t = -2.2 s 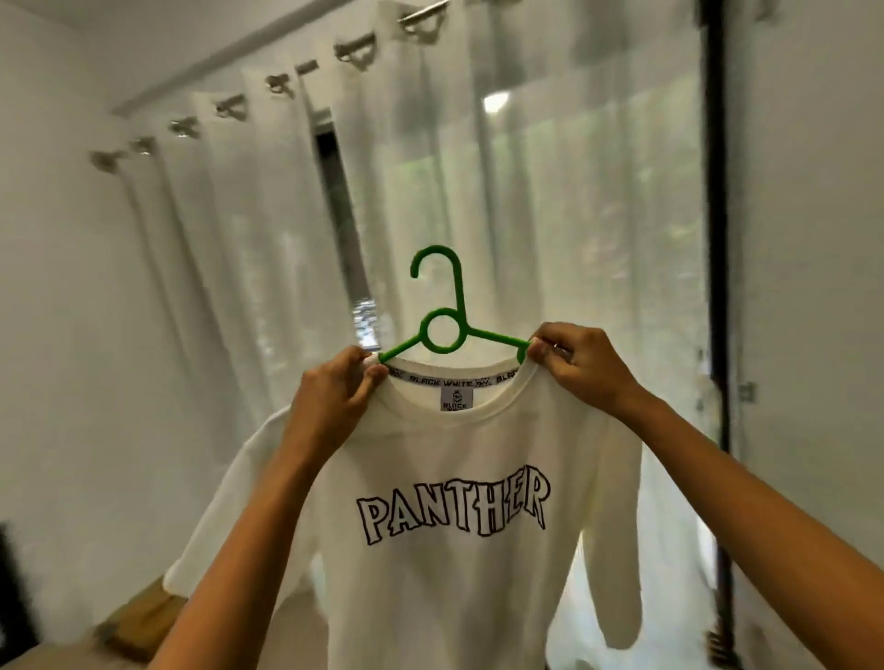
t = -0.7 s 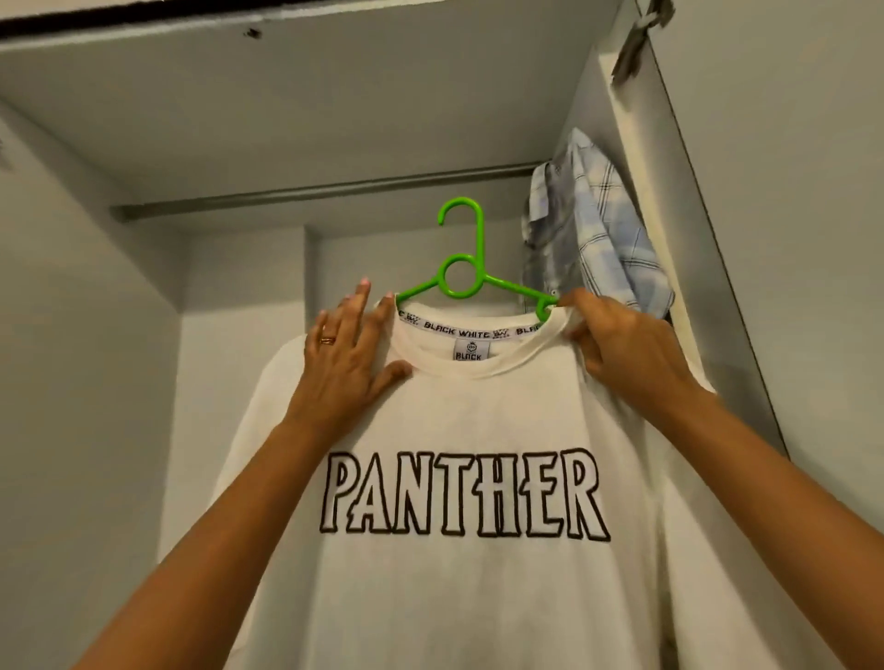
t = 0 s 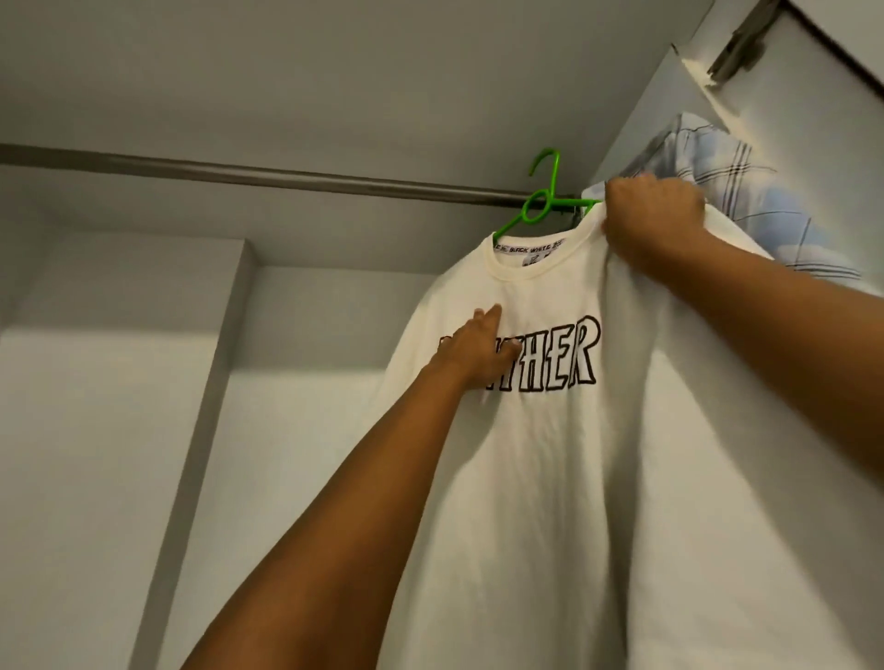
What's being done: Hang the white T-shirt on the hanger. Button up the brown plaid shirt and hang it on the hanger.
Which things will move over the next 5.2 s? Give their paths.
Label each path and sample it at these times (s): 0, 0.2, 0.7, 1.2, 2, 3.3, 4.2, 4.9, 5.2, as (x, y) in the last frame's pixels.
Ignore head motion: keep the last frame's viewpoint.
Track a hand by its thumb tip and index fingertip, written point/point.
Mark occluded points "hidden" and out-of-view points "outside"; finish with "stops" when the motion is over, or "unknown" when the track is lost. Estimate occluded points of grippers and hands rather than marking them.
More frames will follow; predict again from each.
white PANTHER T-shirt on green hanger: (546, 428) (557, 420) (583, 428) (613, 467) (589, 435) hidden hidden hidden hidden
left hand: (516, 341)/(493, 304) (528, 331)/(508, 299) (542, 326)/(521, 295) (533, 338)/(509, 301) (490, 366)/(470, 338) unknown
right hand: (626, 202)/(625, 192) (617, 203)/(616, 194) (603, 216)/(606, 203) (607, 234)/(607, 220) (618, 216)/(621, 209) unknown

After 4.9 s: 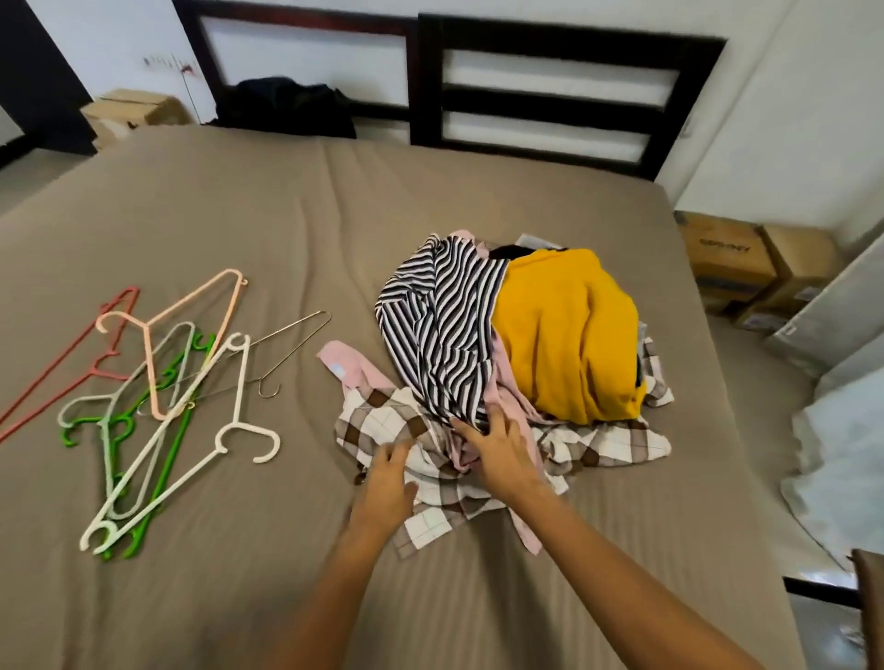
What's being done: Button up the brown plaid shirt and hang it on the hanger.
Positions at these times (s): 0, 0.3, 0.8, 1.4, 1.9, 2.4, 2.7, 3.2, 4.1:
brown plaid shirt: (439, 477) (433, 479) (477, 419) (479, 463) (546, 559) (538, 626) (530, 646) outside (807, 661)
bunch of striped, pink and yellow clothes: (500, 338) (503, 336) (562, 252) (559, 313) stops
left hand: (412, 483)/(413, 440) (385, 494)/(407, 457) (371, 436)/(375, 416) (485, 500)/(438, 432) (544, 567)/(511, 573) (509, 491)/(544, 508) (523, 455)/(490, 461) (718, 561)/(684, 519) (522, 472)/(510, 430)
right hand: (481, 457)/(457, 414) (483, 426)/(475, 413) (629, 132)/(636, 131) (572, 416)/(615, 425) (557, 479)/(572, 464) (515, 622)/(533, 581) (546, 571)/(570, 535) (737, 441)/(797, 440) unknown

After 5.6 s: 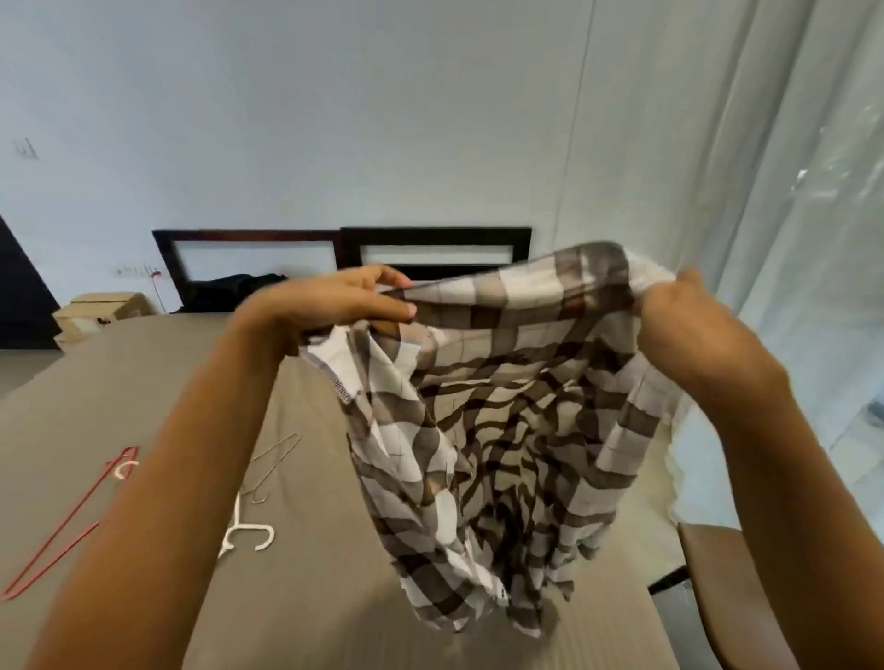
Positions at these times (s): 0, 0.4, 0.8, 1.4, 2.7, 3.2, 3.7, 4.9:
brown plaid shirt: (490, 421) (493, 431) (477, 523) (497, 511) (490, 525) (493, 520) stops
left hand: (418, 315)/(422, 293) (451, 294)/(424, 265) (402, 430)/(401, 428) (463, 551)/(444, 541) (403, 653)/(408, 656) (436, 632)/(431, 640) (441, 617)/(444, 625) (481, 613)/(482, 622)
right hand: (654, 311)/(639, 298) (545, 288)/(541, 223) (521, 420)/(503, 405) (475, 525)/(486, 521) (523, 652)/(529, 663) (497, 612)/(499, 615) (506, 616)/(500, 617) (494, 628)/(487, 609)

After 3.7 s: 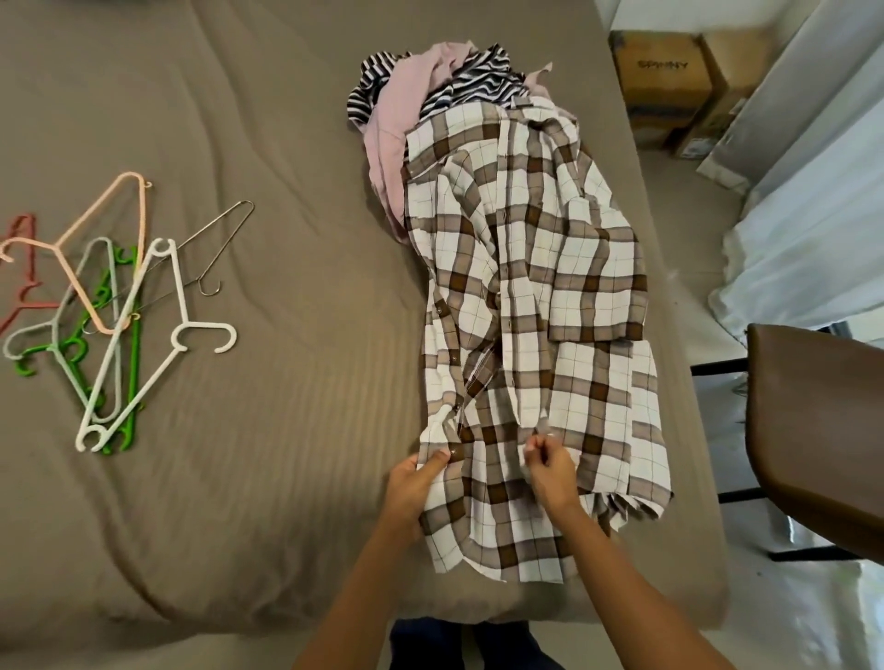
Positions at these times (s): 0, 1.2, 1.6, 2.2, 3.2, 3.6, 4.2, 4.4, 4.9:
brown plaid shirt: (525, 338) (539, 366) (535, 363) (532, 356) (532, 352) (526, 356) (524, 364) (528, 363) (533, 374)
left hand: (448, 452)/(452, 457) (507, 493)/(508, 507) (499, 495)/(503, 506) (488, 493)/(480, 526) (494, 483)/(481, 485) (480, 496)/(468, 497) (508, 524)/(500, 508) (493, 505)/(499, 517) (501, 449)/(498, 449)
right hand: (529, 446)/(523, 448) (527, 524)/(519, 499) (520, 535)/(515, 517) (499, 507)/(499, 512) (496, 497)/(495, 504) (483, 507)/(484, 510) (490, 451)/(530, 425) (503, 451)/(516, 437) (530, 462)/(518, 463)

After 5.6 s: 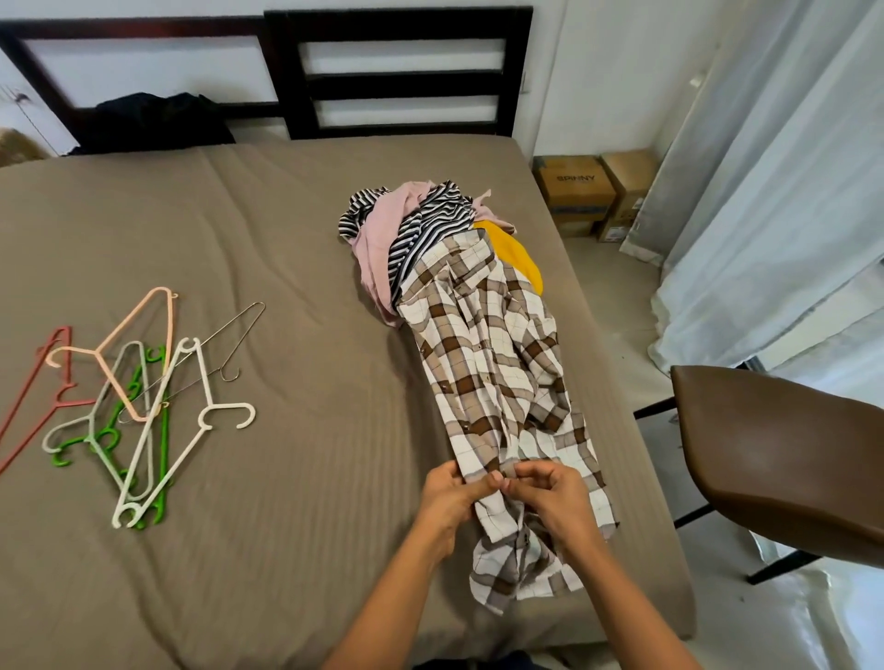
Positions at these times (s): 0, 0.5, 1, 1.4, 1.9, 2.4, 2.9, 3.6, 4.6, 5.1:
brown plaid shirt: (500, 407) (503, 412) (505, 414) (505, 412) (506, 410) (506, 415) (503, 431) (506, 447) stops
left hand: (504, 479)/(493, 463) (511, 493)/(499, 477) (504, 483)/(493, 487) (490, 491)/(485, 486) (485, 488)/(475, 491) (497, 504)/(493, 484) (479, 457)/(483, 461) (489, 470)/(487, 481) (481, 485)/(473, 492) (480, 471)/(478, 495)
right hand: (498, 484)/(503, 471) (502, 493)/(500, 481) (501, 493)/(497, 484) (494, 500)/(496, 503) (496, 509)/(498, 507) (479, 455)/(501, 450) (501, 473)/(494, 486) (496, 479)/(493, 466) (494, 479)/(484, 486) (486, 483)/(487, 480)

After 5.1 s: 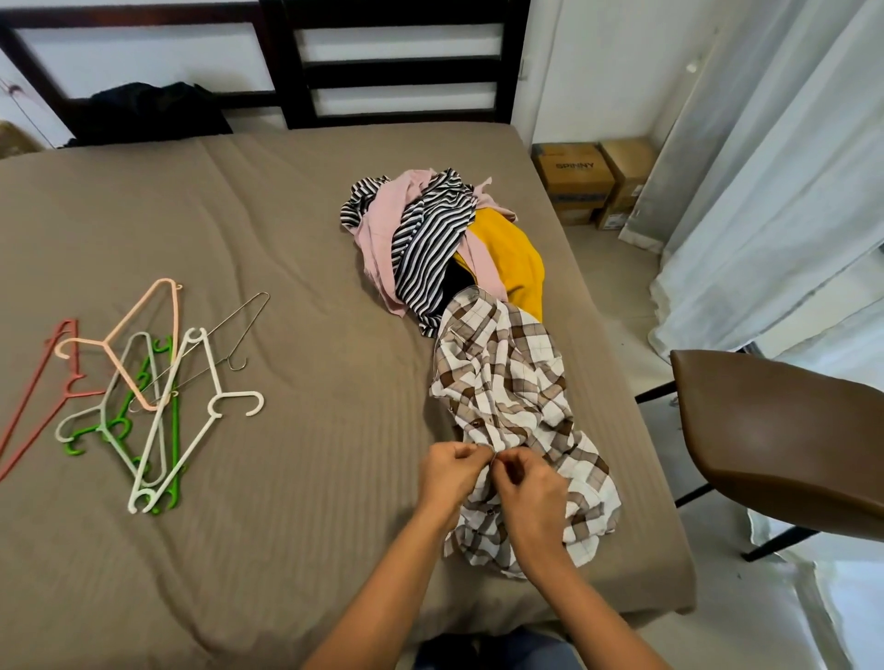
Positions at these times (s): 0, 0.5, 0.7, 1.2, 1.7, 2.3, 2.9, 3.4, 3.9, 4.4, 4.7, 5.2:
brown plaid shirt: (511, 426) (512, 424) (512, 425) (514, 427) (513, 432) (514, 434) (515, 437) (514, 436) (514, 437) (511, 436) (511, 451) (514, 465)
left hand: (490, 448)/(488, 471) (479, 442)/(483, 458) (480, 454)/(487, 462) (476, 462)/(482, 464) (474, 465)/(454, 460) (472, 463)/(454, 456) (477, 465)/(459, 459) (486, 466)/(450, 461) (484, 469)/(453, 462) (477, 456)/(479, 473) (486, 453)/(484, 450) (481, 456)/(470, 439)
right hand: (496, 459)/(496, 457) (486, 461)/(495, 449) (485, 467)/(492, 456) (480, 477)/(490, 465) (485, 478)/(489, 470) (477, 469)/(484, 468) (497, 467)/(496, 476) (492, 459)/(495, 459) (494, 464)/(493, 478) (483, 462)/(488, 456) (489, 480)/(510, 459) (519, 445)/(511, 458)

